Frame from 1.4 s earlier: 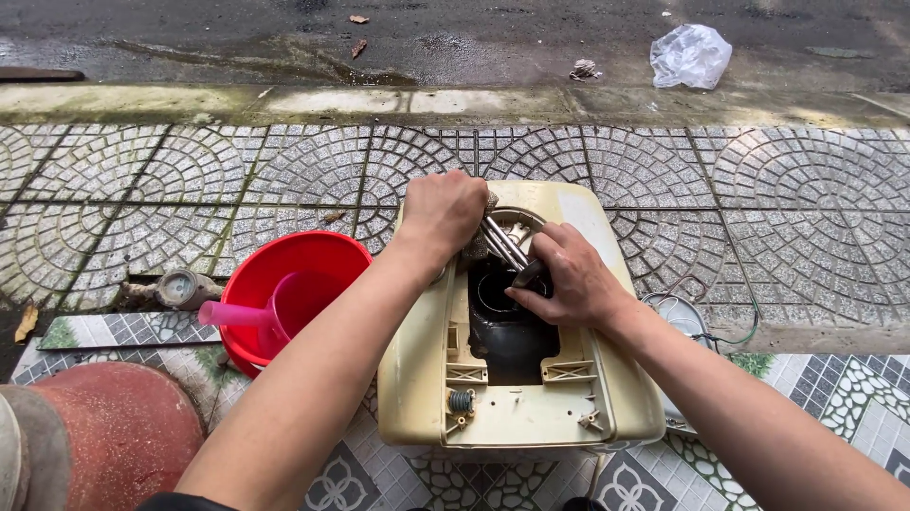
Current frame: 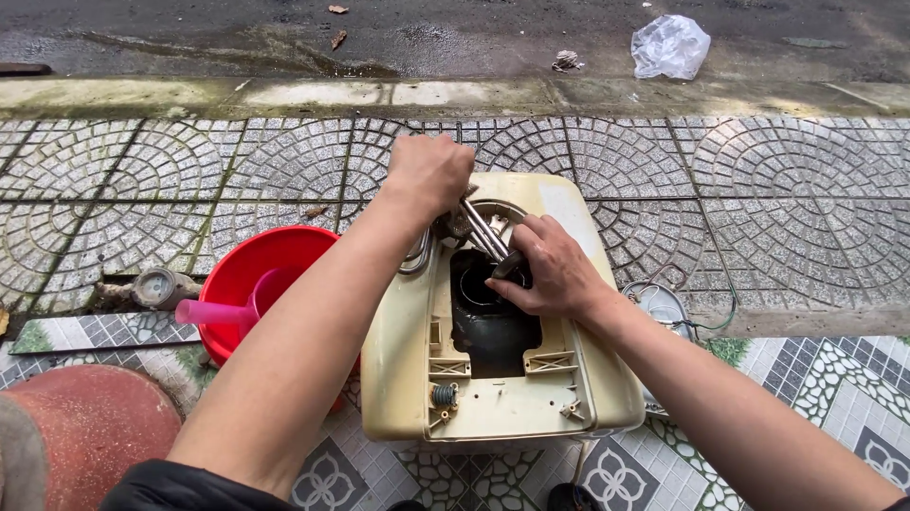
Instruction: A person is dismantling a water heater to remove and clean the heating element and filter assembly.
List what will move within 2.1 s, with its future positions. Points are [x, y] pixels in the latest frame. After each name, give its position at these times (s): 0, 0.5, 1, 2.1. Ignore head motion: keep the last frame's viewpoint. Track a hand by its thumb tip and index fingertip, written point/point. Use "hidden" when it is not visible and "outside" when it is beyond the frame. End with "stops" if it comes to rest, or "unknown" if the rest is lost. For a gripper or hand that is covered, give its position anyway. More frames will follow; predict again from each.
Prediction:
metal heating element: [475, 230] [467, 218] [467, 220] [468, 210]
gray mesh scouring cloth: [456, 210] [440, 209] [421, 269] [417, 225]
left hand: [452, 168]/[454, 181] [421, 180]/[412, 194] [410, 205]/[408, 223] [454, 284]/[453, 259]

